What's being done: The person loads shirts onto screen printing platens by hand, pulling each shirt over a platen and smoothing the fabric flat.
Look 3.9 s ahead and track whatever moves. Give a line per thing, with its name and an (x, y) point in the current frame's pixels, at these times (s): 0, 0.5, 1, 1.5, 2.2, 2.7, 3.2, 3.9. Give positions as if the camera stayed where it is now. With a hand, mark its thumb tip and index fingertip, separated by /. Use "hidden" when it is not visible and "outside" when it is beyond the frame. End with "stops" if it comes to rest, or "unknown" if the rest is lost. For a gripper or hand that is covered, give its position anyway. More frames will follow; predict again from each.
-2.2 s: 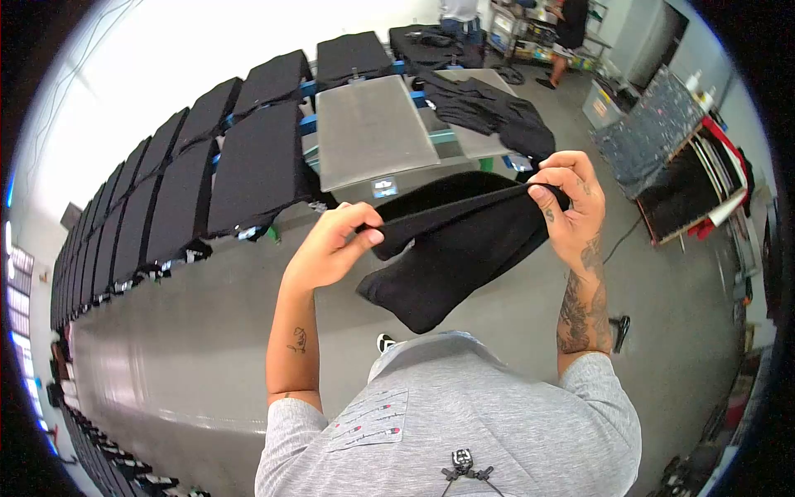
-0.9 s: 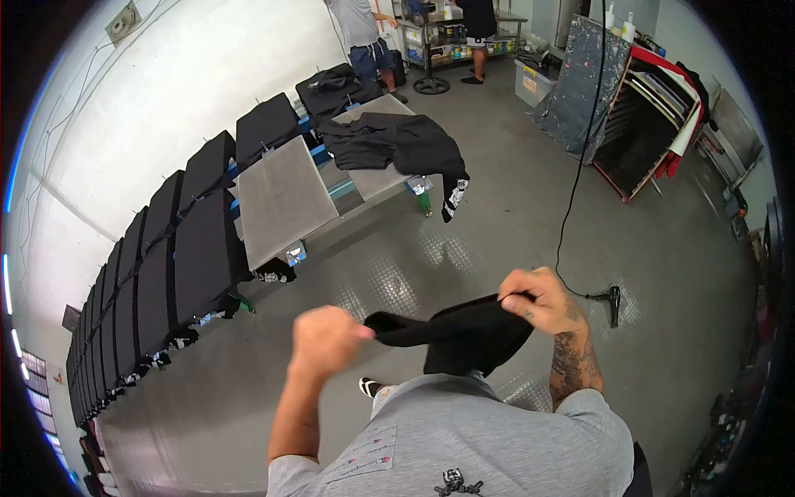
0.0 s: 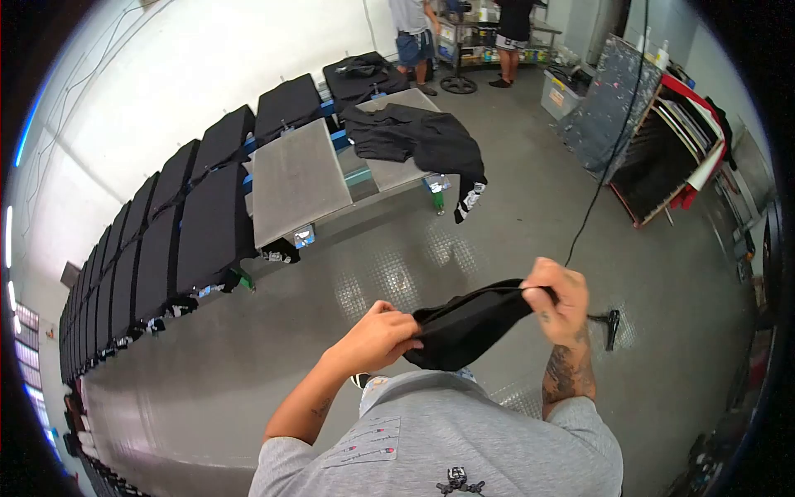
black t-shirt: (466, 329) (366, 333) (287, 239) (295, 268) (290, 203) (304, 185) (305, 181) (298, 181)
left hand: (417, 345)/(413, 333) (221, 347)/(224, 327) (92, 274)/(100, 282) (220, 294)/(219, 292) (226, 187)/(225, 186) (248, 149)/(249, 154) (255, 150)/(252, 155) (245, 210)/(245, 214)
right hand: (518, 297)/(524, 292) (490, 314)/(496, 298) (498, 133)/(501, 124) (367, 211)/(371, 205) (336, 132)/(338, 135) (324, 110)/(328, 112) (319, 117)/(325, 120) (351, 178)/(358, 183)

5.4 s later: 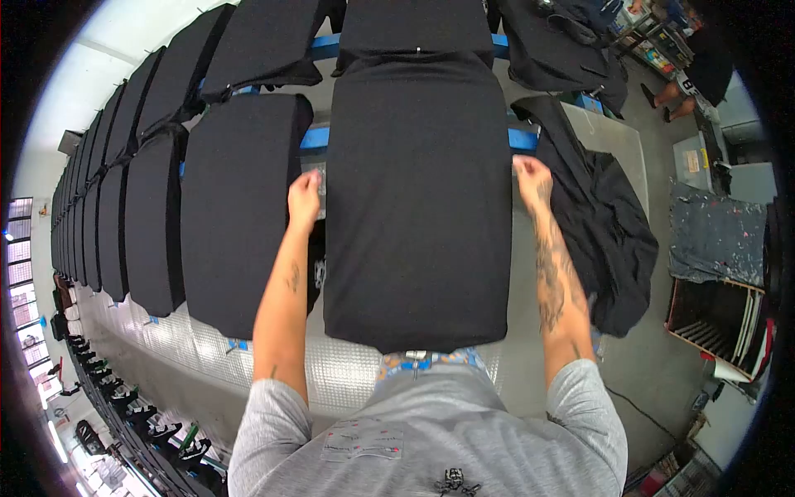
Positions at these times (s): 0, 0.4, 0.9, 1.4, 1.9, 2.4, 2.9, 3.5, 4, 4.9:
black t-shirt: (419, 199) (420, 178) (418, 192) (415, 227) (419, 226) (422, 219) (415, 223) (414, 231) (416, 243) (418, 242)
left hand: (318, 176)/(320, 176) (335, 77)/(334, 81) (328, 118)/(323, 119) (324, 321)/(326, 326) (318, 303)/(338, 303) (297, 300)/(308, 293) (295, 303)/(300, 297) (331, 327)/(328, 323) (325, 332)/(323, 332) (329, 333)/(329, 337)
right hand: (515, 161)/(518, 164) (501, 81)/(506, 87) (508, 138)/(517, 131) (511, 324)/(507, 330) (516, 298)/(500, 294) (541, 301)/(534, 291) (537, 300)/(527, 296) (499, 330)/(505, 325) (504, 334)/(505, 333) (503, 337)/(501, 337)

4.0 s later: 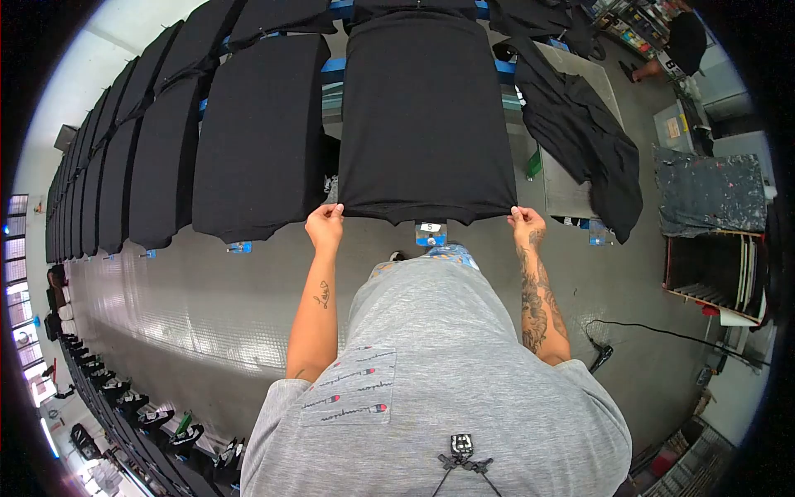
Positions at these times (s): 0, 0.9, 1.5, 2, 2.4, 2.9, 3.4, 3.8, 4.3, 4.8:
left hand: (340, 206)/(338, 208) (343, 213)/(342, 220) (340, 213)/(347, 218) (319, 194)/(327, 194) (316, 201)/(318, 202) (315, 205)/(321, 204) (320, 211)/(327, 215) (334, 199)/(338, 200) (314, 200)/(318, 202) (312, 202)/(307, 200)
right hand: (514, 207)/(514, 209) (513, 214)/(510, 217) (517, 209)/(511, 215) (536, 201)/(528, 201) (540, 210)/(537, 211) (541, 202)/(534, 204) (535, 201)/(526, 207) (522, 197)/(519, 198) (530, 203)/(530, 205) (539, 198)/(534, 203)

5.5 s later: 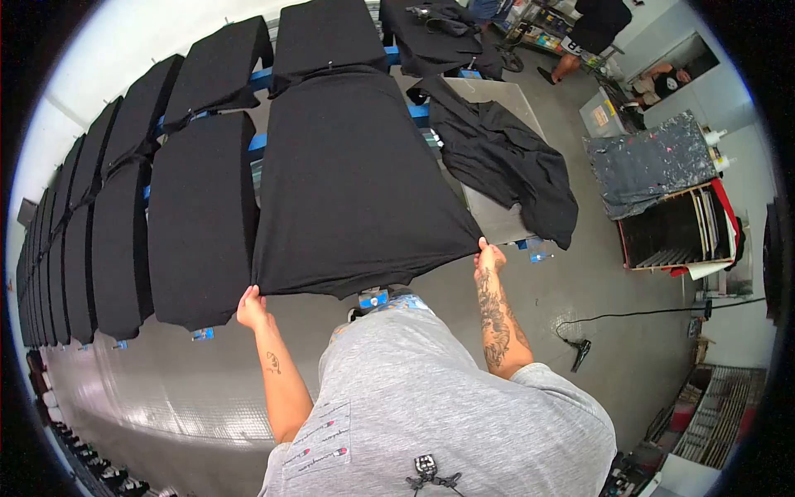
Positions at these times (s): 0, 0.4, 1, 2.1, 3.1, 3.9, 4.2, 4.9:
black t-shirt: (350, 189) (342, 189) (341, 174) (344, 150) (347, 194) (348, 188) (352, 184) (346, 185)
left hand: (257, 286)/(251, 284) (259, 288)/(255, 291) (279, 211)/(290, 219) (274, 98)/(271, 104) (287, 291)/(290, 295) (281, 280)/(293, 282) (266, 275)/(277, 269) (257, 285)/(259, 288)
right hand: (480, 238)/(483, 246) (481, 238)/(483, 246) (413, 185)/(418, 192) (400, 77)/(405, 80) (450, 251)/(450, 254) (451, 245)/(439, 254) (457, 229)/(444, 229) (476, 239)/(471, 242)

